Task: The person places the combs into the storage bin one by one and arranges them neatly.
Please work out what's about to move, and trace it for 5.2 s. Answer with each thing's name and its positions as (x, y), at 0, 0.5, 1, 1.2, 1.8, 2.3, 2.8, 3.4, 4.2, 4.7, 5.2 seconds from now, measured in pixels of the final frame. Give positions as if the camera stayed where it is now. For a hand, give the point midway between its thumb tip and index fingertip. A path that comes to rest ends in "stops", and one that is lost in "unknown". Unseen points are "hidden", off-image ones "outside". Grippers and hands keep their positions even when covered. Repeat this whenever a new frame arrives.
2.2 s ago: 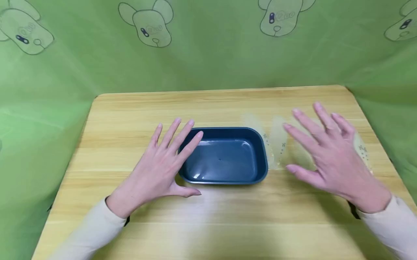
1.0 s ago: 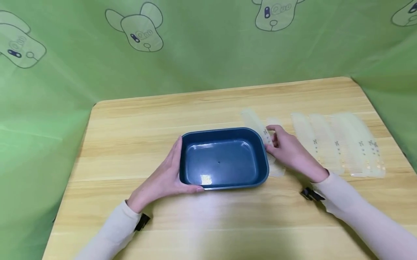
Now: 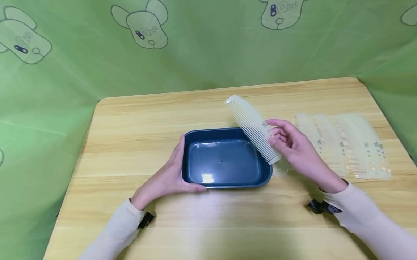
pale translucent comb: (254, 129) (238, 140) (228, 157) (226, 163) (224, 171) stops
right hand: (276, 131) (259, 140) (248, 152) (247, 156) (244, 163) (242, 163) (241, 164) (240, 165) (249, 147) (268, 140) (282, 137)

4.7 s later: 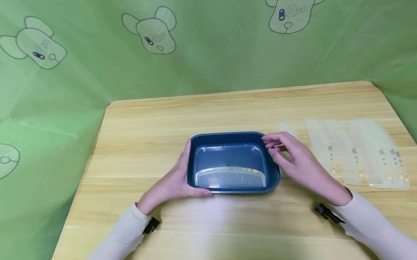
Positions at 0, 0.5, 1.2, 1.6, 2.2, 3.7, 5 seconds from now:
pale translucent comb: (287, 130) (287, 130) (288, 151) (286, 150) (285, 147) (254, 144) (231, 176)
right hand: (276, 144) (290, 142) (297, 150) (298, 150) (300, 144) (276, 142) (248, 168)

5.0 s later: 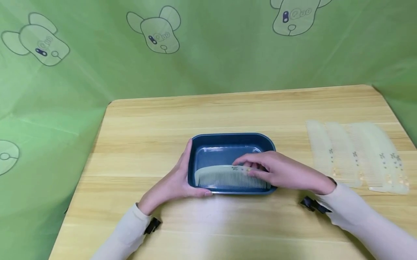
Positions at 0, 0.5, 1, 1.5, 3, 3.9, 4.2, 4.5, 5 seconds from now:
pale translucent comb: (321, 149) (321, 149) (321, 149) (321, 149) (321, 149) (321, 149) (315, 146) stops
right hand: (250, 168) (246, 170) (249, 170) (245, 174) (303, 143) (329, 152) (332, 153) (332, 151) (328, 147)

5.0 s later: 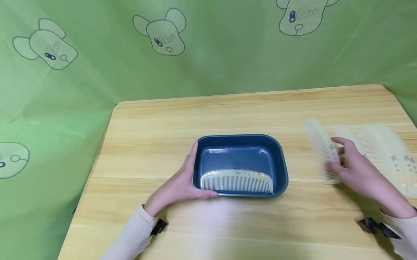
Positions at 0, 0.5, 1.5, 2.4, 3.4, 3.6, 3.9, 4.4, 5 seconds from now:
pale translucent comb: (323, 149) (312, 146) (286, 147) (258, 155) (241, 170) (240, 176) (239, 179) stops
right hand: (337, 149) (328, 147) (307, 149) (282, 152) (262, 164) (259, 167) (258, 170) stops

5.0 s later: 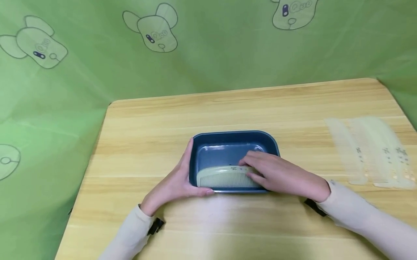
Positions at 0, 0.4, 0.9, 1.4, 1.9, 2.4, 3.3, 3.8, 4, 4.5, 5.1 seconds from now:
pale translucent comb: (348, 150) (348, 150) (348, 150) (348, 150) (348, 150) (348, 150) (348, 150) (348, 149) (341, 147) (333, 144) (314, 142)
right hand: (251, 169) (251, 167) (264, 158) (285, 155) (317, 147) (340, 146) (361, 151) (361, 153) (358, 152) (351, 149) (337, 146)

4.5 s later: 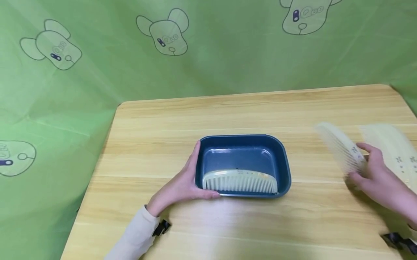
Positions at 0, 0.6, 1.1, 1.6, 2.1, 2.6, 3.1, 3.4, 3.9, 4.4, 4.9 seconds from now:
pale translucent comb: (344, 149) (325, 148) (312, 145) (285, 154) (264, 162) (254, 166) (243, 177) (242, 181) stops
right hand: (363, 156) (348, 152) (338, 149) (314, 152) (293, 156) (281, 160) (269, 167) (266, 172) (264, 175) stops

